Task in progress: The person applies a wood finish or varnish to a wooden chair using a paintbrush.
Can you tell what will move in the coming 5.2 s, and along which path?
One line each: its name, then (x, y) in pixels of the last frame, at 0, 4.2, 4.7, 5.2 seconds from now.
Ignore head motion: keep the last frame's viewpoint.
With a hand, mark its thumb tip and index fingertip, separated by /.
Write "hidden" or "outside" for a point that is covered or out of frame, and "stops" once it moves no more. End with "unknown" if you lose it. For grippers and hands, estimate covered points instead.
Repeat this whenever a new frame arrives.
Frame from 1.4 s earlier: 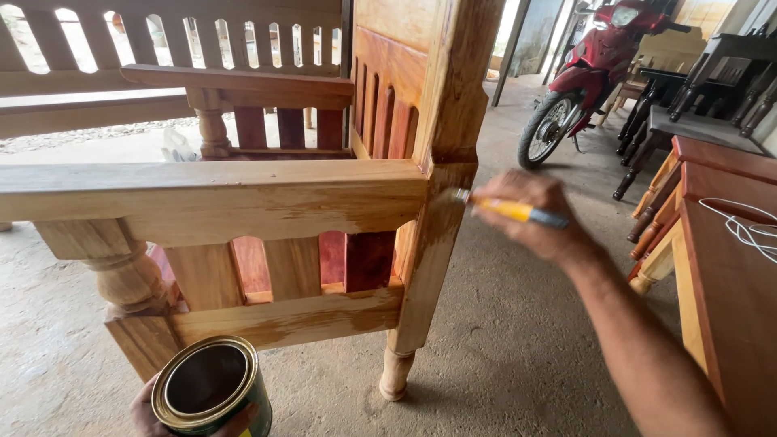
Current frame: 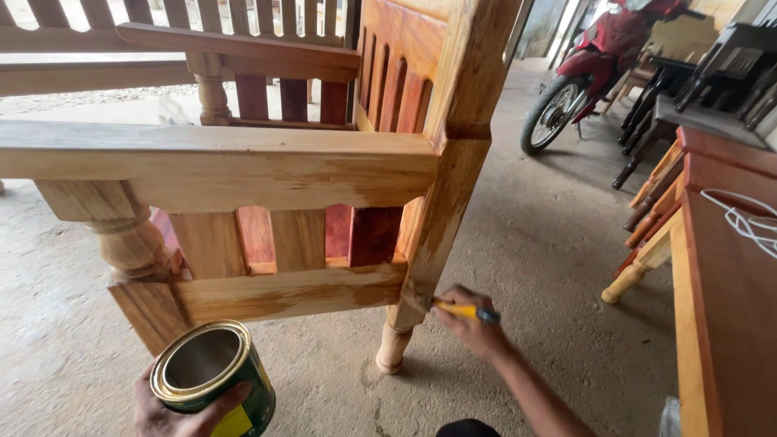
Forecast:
green and yellow varnish can: (214, 382) hidden hidden (113, 429)
yellow-handled paintbrush: (452, 308) (439, 335) (436, 353) (390, 369)
right hand: (438, 303)/(447, 302) (428, 325)/(425, 331) (426, 341)/(424, 346) (384, 353)/(386, 345)

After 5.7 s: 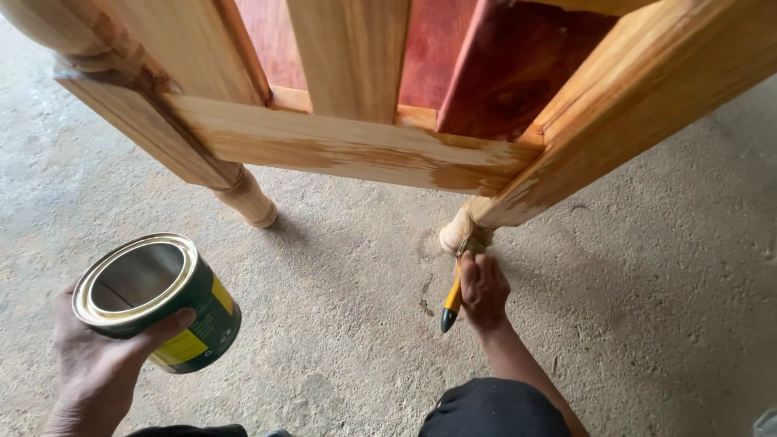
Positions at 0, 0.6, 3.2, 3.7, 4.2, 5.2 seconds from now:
green and yellow varnish can: (158, 303) (152, 299) hidden hidden (136, 303) hidden
yellow-handled paintbrush: (458, 284) (428, 275) (541, 261) (462, 253) (468, 271) (536, 280)
left hand: (188, 319)/(116, 276) (186, 317)/(155, 269) unknown
right hand: (459, 253)/(467, 252) (428, 266)/(433, 262) (531, 237)/(526, 239) (455, 246)/(464, 240) (467, 248)/(477, 238) (521, 263)/(525, 251)

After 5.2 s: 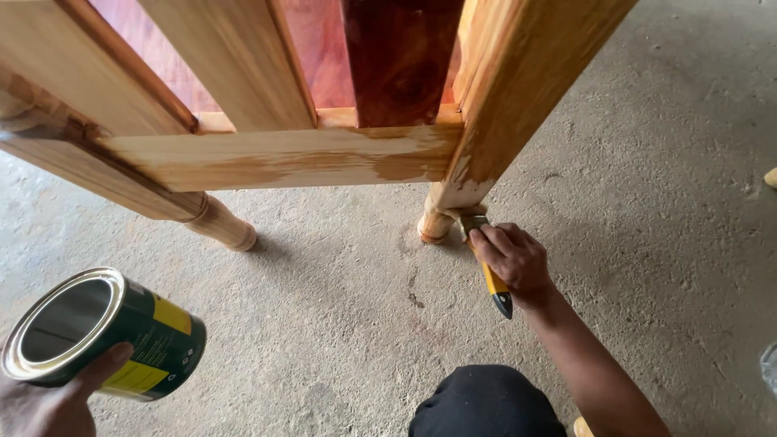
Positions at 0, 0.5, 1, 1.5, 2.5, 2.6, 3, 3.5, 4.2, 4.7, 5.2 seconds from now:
green and yellow varnish can: hidden hidden hidden hidden hidden (207, 335) (222, 339) (153, 337) (121, 320) (158, 327) (140, 337)
yellow-handled paintbrush: (487, 261) (496, 248) (499, 267) (496, 243) (409, 240) (393, 232) (398, 224) (411, 231) (441, 197) (397, 243) (407, 216)
right hand: (472, 247)/(471, 235) (487, 228)/(485, 232) (477, 249)/(479, 244) (470, 216)/(475, 202) (421, 225)/(417, 223) (410, 213)/(404, 214) (412, 209)/(412, 207) (414, 220)/(417, 209) (431, 196)/(440, 193) (409, 232)/(406, 231) (419, 203)/(420, 198)

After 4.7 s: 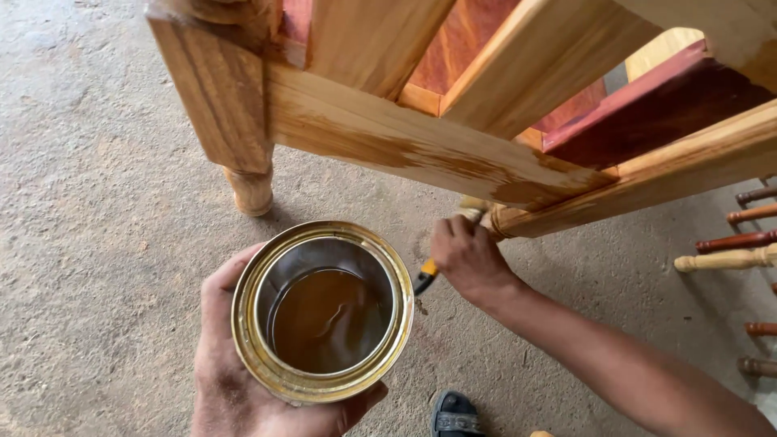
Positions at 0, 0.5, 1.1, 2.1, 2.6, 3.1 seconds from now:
green and yellow varnish can: (323, 313) (300, 322) (302, 321) (320, 305) (300, 313) (276, 314)
yellow-handled paintbrush: (443, 249) (446, 222) (465, 239) (489, 239) (482, 238) (448, 238)
left hand: (268, 282)/(319, 242) (236, 295)/(288, 243) (327, 358)/(271, 253) (283, 296)/(327, 251) (341, 369)/(307, 272) (194, 360)/(216, 331)
right hand: (459, 242)/(457, 240) (463, 214)/(466, 209) (448, 242)/(452, 236) (475, 228)/(491, 220) (468, 238)/(483, 222) (459, 225)/(463, 205)

